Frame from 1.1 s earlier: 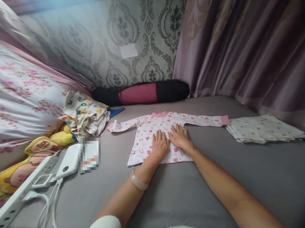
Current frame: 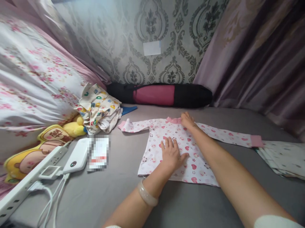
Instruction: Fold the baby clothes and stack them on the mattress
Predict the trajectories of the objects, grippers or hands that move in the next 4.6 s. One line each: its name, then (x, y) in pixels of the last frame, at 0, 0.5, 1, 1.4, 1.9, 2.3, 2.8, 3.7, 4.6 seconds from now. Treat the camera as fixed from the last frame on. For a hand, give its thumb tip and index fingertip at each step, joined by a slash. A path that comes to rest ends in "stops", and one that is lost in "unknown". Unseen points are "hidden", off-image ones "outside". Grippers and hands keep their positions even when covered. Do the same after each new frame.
white baby shirt with pink print and cuffs: (177, 149) (177, 148) (174, 148) (176, 146) (176, 146) (176, 146) (175, 148) (169, 144) (168, 145)
left hand: (187, 152)/(174, 140) (165, 139)/(160, 133) (165, 137)/(158, 130) (163, 137)/(156, 130) (164, 141)/(158, 134) (148, 156)/(145, 149) (148, 163)/(143, 153) (196, 152)/(196, 153) (212, 167)/(204, 150)
right hand: (179, 118)/(179, 117) (167, 119)/(165, 118) (153, 120)/(153, 120) (155, 119)/(154, 117) (182, 149)/(176, 142) (210, 163)/(206, 159) (210, 174)/(202, 163) (201, 128)/(197, 127) (203, 122)/(200, 119)

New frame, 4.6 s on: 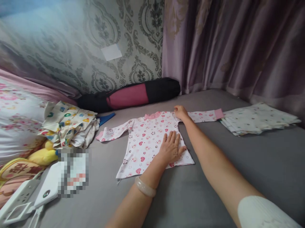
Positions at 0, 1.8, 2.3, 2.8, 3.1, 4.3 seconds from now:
left hand: (186, 148)/(180, 134) (171, 119)/(172, 117) (178, 121)/(173, 114) (181, 122)/(172, 112) (178, 121)/(171, 111) (146, 121)/(145, 123)
right hand: (176, 110)/(175, 108) (208, 106)/(206, 104) (214, 90)/(215, 89) (191, 88)/(194, 89) (184, 91)/(187, 93) (148, 128)/(146, 127)

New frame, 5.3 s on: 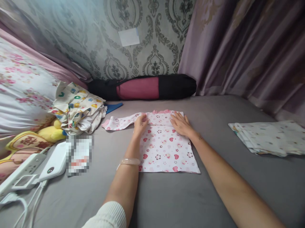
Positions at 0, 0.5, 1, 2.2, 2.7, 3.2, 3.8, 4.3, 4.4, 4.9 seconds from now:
white baby shirt with pink print and cuffs: (163, 142) (163, 142) (163, 141) (161, 142) (161, 142) (160, 143) (156, 142) stops
left hand: (147, 120)/(147, 116) (145, 121)/(148, 117) (146, 121)/(148, 118) (151, 123)/(152, 122) (151, 123)/(153, 122) (149, 122)/(148, 117) (149, 122)/(147, 118) (146, 121)/(148, 120) (146, 120)/(148, 119) (144, 120)/(147, 117)
right hand: (171, 121)/(170, 116) (169, 123)/(170, 118) (174, 121)/(179, 116) (161, 116)/(166, 111) (161, 116)/(164, 111) (144, 112)/(143, 113) (142, 113)/(143, 113) (149, 116)/(148, 111) (150, 118)/(151, 112) (149, 119)/(149, 114)

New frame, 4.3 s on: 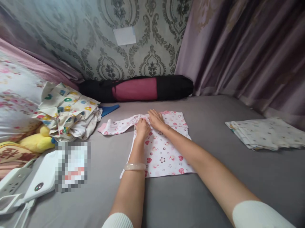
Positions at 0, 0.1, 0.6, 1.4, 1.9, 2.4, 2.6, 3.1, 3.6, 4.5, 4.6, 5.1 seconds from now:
left hand: (146, 123)/(147, 122) (146, 122)/(148, 121) (145, 122)/(146, 119) (107, 129)/(101, 130) (111, 129)/(108, 129) (104, 117)/(104, 114) (102, 105)/(103, 101) (127, 99)/(128, 100) (153, 111)/(153, 109) (141, 124)/(142, 115) stops
right hand: (149, 117)/(147, 112) (150, 120)/(151, 114) (149, 121)/(148, 116) (139, 123)/(141, 117) (139, 121)/(139, 118) (139, 121)/(139, 118) (136, 123)/(139, 117) (136, 122)/(138, 116) (165, 115)/(162, 118) (172, 119)/(168, 113) (172, 119)/(169, 114) (178, 118)/(178, 115)

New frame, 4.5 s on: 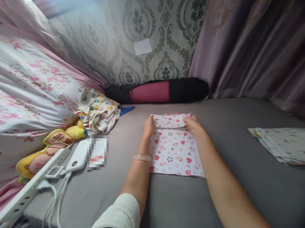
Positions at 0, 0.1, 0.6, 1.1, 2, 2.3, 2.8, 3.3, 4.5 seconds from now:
left hand: (152, 124)/(154, 117) (152, 125)/(154, 118) (152, 123)/(155, 117) (166, 123)/(167, 118) (165, 121)/(159, 118) (161, 119)/(157, 117) (162, 119)/(157, 116) (170, 122)/(167, 117) (170, 122)/(167, 117)
right hand: (182, 122)/(179, 115) (183, 122)/(180, 117) (190, 121)/(190, 118) (170, 123)/(167, 118) (180, 122)/(183, 117) (183, 122)/(187, 117) (184, 120)/(186, 116) (183, 121)/(185, 116) (173, 123)/(174, 118)

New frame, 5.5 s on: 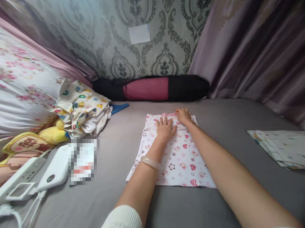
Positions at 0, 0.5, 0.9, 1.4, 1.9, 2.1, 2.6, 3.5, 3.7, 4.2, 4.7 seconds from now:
white baby shirt with pink print and cuffs: (172, 148) (172, 148) (172, 148) (172, 148) (171, 146) (171, 146) (172, 148) (178, 161) (177, 160) (179, 154) (177, 148)
left hand: (176, 126)/(172, 119) (170, 124)/(162, 117) (165, 122)/(163, 117) (163, 119)/(159, 118) (145, 129)/(143, 132) (147, 132)/(144, 132) (146, 135)/(143, 138) (140, 199)/(141, 183) (135, 190)/(139, 172) (137, 156)/(139, 152) (135, 155)/(135, 153)
right hand: (177, 112)/(176, 113) (163, 113)/(163, 114) (167, 116)/(167, 113) (184, 127)/(184, 120) (198, 135)/(200, 136) (198, 135)/(199, 136) (201, 137)/(204, 136) (219, 192)/(209, 179) (222, 189)/(210, 178) (217, 171)/(216, 170) (217, 162)/(211, 156)

